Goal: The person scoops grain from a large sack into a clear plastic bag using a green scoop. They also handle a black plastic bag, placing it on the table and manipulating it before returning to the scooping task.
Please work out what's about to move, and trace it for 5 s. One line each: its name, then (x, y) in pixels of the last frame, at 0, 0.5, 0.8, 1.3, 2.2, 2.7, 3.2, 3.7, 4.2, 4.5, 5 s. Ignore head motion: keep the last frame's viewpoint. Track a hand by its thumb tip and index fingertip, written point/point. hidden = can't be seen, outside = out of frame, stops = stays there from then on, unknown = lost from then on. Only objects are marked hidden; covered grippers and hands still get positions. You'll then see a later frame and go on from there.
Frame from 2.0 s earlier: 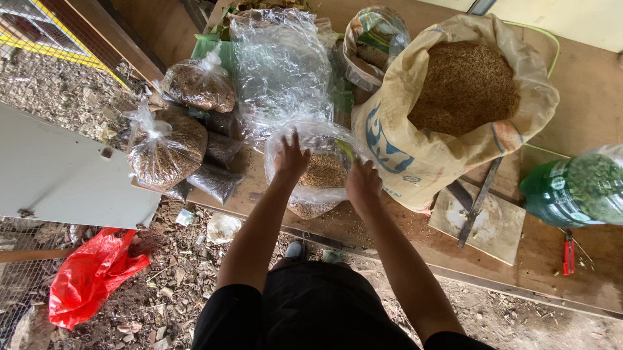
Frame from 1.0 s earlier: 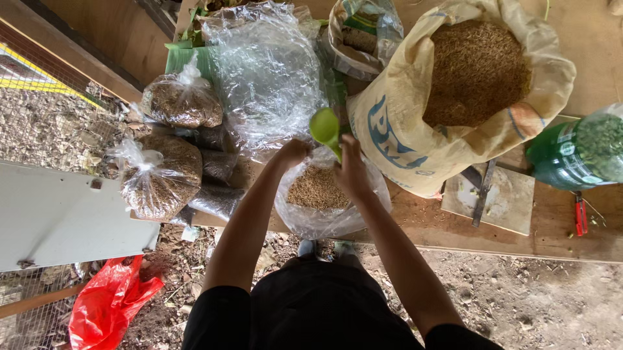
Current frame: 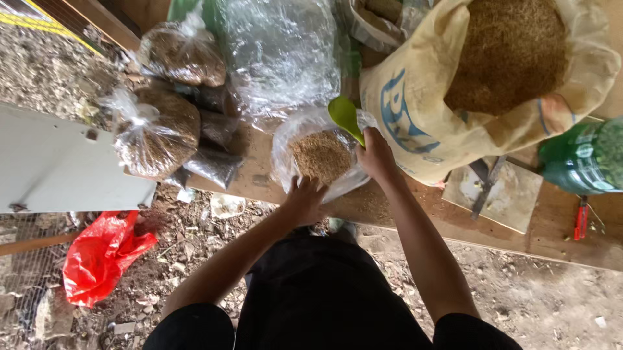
green plastic scoop: (349, 120) (504, 100) (513, 131) (476, 111) (464, 117) (456, 112) (486, 92) (431, 102) (363, 141) (421, 103) (487, 106)
open clear plastic bag of grain: (321, 157) (340, 177) stops
large beige grain sack with blue print: (487, 78) (487, 78) (486, 94) (491, 98) (515, 104) (524, 107) (536, 120) (539, 111) stops
left hand: (323, 216)/(327, 188) (412, 115)/(398, 89) (438, 95)/(403, 68) (419, 117)/(424, 66) (429, 121)/(429, 62) (428, 123)/(427, 59) (426, 103)/(406, 51) (364, 95)/(358, 74) (316, 131)/(315, 126) (349, 109)/(343, 97) (425, 106)/(403, 73)
right hand: (358, 143)/(363, 137) (516, 133)/(525, 114) (546, 142)/(549, 143) (496, 120)/(495, 118) (473, 132)/(472, 122) (458, 116)/(463, 111) (493, 117)/(493, 116) (453, 132)/(457, 130) (383, 158)/(383, 137) (433, 136)/(448, 120) (494, 129)/(492, 121)

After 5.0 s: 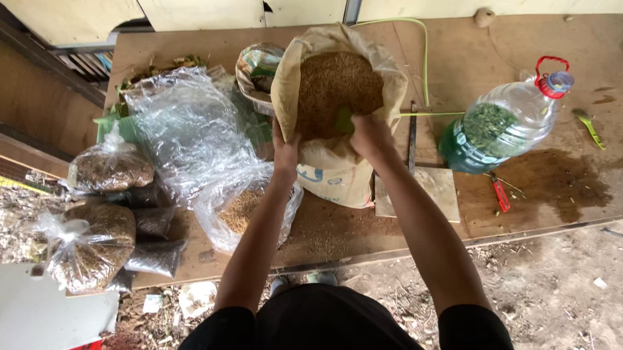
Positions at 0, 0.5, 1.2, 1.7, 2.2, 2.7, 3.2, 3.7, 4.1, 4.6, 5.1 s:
green plastic scoop: (346, 121) (333, 132) (276, 134) (260, 148) (358, 110) (332, 136) (337, 122) (309, 114) (253, 184) (343, 102) (336, 129)
large beige grain sack with blue print: (339, 113) (337, 112) (323, 113) (323, 113) (340, 109) (340, 110) (344, 113) (343, 111) (343, 111) (343, 111) (346, 106)
left hand: (297, 134)/(276, 116) (300, 135)/(269, 112) (236, 143)/(221, 128) (213, 154)/(205, 144) (306, 127)/(281, 107) (308, 143)/(281, 107) (300, 137)/(270, 106) (261, 126)/(240, 104) (206, 163)/(198, 152) (282, 131)/(266, 118) (312, 139)/(290, 110)
right hand: (357, 135)/(355, 130) (337, 137)/(335, 131) (294, 148)/(301, 147) (281, 160)/(279, 149) (371, 126)/(369, 115) (334, 136)/(337, 127) (354, 138)/(352, 124) (328, 131)/(334, 132) (273, 195)/(269, 183) (357, 122)/(361, 113) (338, 130)/(337, 125)

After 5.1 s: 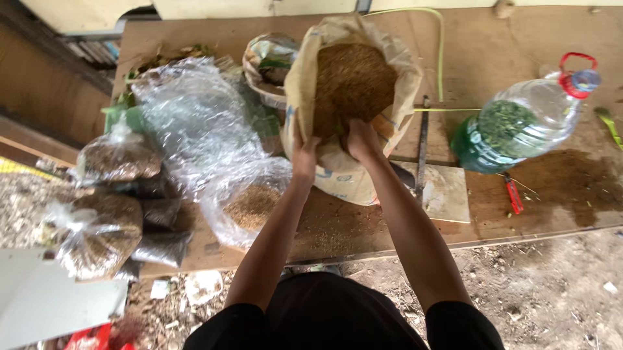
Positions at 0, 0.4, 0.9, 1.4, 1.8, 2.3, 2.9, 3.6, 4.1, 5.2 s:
green plastic scoop: (342, 128) (341, 126) (341, 122) (337, 103) (266, 180) (330, 102) (337, 129) (337, 115) (333, 107) (369, 99)
large beige grain sack with blue print: (352, 105) (351, 112) (353, 117) (348, 115) (348, 115) (348, 115) (357, 109) (354, 115) (352, 132) (353, 113)
left hand: (317, 139)/(296, 109) (324, 144)/(300, 111) (306, 139)/(282, 113) (273, 134)/(245, 113) (199, 171)/(179, 161) (272, 139)/(254, 123) (321, 150)/(304, 122) (310, 139)/(286, 114) (294, 122)/(269, 99) (316, 141)/(286, 129)
right hand: (344, 130)/(343, 124) (340, 140)/(341, 135) (359, 141)/(357, 139) (353, 118)/(360, 118) (286, 188)/(279, 175) (349, 127)/(354, 118) (342, 134)/(341, 129) (351, 134)/(349, 132) (344, 121)/(353, 123) (382, 115)/(383, 119)

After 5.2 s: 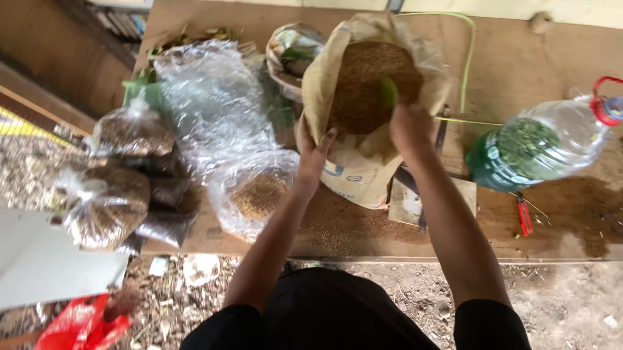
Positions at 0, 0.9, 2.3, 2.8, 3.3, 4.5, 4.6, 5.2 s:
green plastic scoop: (389, 94) hidden (316, 121) (311, 111) hidden (301, 133) (286, 150) (333, 103)
large beige grain sack with blue print: (372, 107) (372, 105) (359, 109) (359, 109) (375, 111) (337, 117) stops
left hand: (331, 132)/(302, 116) (331, 135)/(316, 119) (250, 124)/(222, 104) (247, 135)/(223, 118) (338, 137)/(311, 103) (247, 128)/(241, 110) (230, 131)/(233, 119) (272, 125)/(264, 114)
right hand: (400, 112)/(401, 117) (364, 132)/(358, 134) (336, 131)/(336, 125) (333, 130)/(334, 119) (374, 132)/(376, 135) (316, 142)/(315, 142) (303, 158)/(304, 159) (348, 126)/(353, 121)

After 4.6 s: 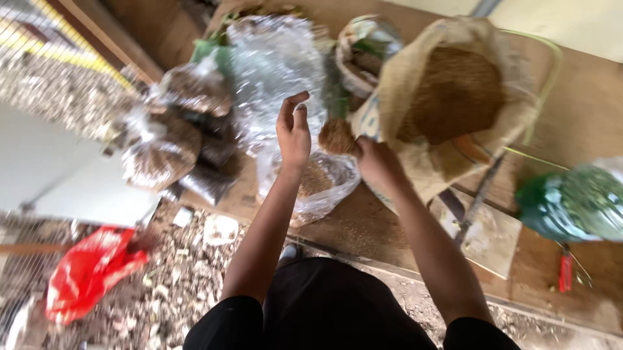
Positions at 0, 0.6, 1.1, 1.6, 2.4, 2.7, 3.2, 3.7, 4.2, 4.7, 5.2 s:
green plastic scoop: (343, 140) (407, 103) hidden hidden (386, 122) (335, 147) (465, 101) (458, 110) (452, 117) (446, 124) (370, 132)
large beige grain sack with blue print: (443, 113) (443, 113) (460, 124) (446, 121) (438, 116) (438, 116) (444, 116) (437, 115) (449, 121) (458, 128) (437, 118)
left hand: (300, 109)/(306, 97) (339, 112)/(333, 100) (397, 134)/(382, 104) (383, 137)/(377, 103) (309, 101)/(305, 83) (274, 115)/(274, 98) (389, 120)/(367, 89) (384, 128)/(367, 99) (382, 128)/(373, 103) (387, 119)/(372, 96) (307, 116)/(292, 99)
right hand: (358, 152)/(357, 152) (417, 129)/(423, 126) (419, 148)/(422, 151) (414, 131)/(409, 138) (401, 129)/(400, 131) (350, 157)/(354, 152) (471, 120)/(477, 116) (414, 136)/(416, 139) (413, 135)/(405, 133) (454, 135)/(453, 131) (387, 143)/(390, 148)

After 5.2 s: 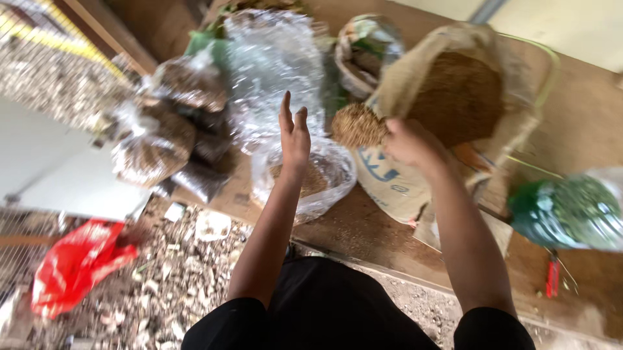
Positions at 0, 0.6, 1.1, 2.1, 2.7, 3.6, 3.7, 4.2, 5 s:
green plastic scoop: (366, 128) (420, 97) (424, 104) (433, 117) (333, 126) (402, 125) (409, 125) (442, 124) (327, 139)
large beige grain sack with blue print: (445, 119) (445, 119) (458, 120) (437, 129) (437, 121) (445, 112) (445, 115) (454, 120) (441, 116)
left hand: (302, 110)/(287, 91) (342, 119)/(323, 97) (392, 141)/(377, 99) (374, 116)/(360, 91) (275, 120)/(270, 104) (397, 136)/(386, 93) (396, 136)/(386, 93) (396, 116)/(379, 84) (291, 115)/(275, 94)
right hand: (382, 140)/(385, 145) (434, 119)/(436, 115) (417, 137)/(414, 145) (440, 124)/(439, 129) (352, 138)/(351, 126) (412, 138)/(408, 146) (414, 136)/(407, 142) (451, 133)/(443, 136) (346, 143)/(348, 145)

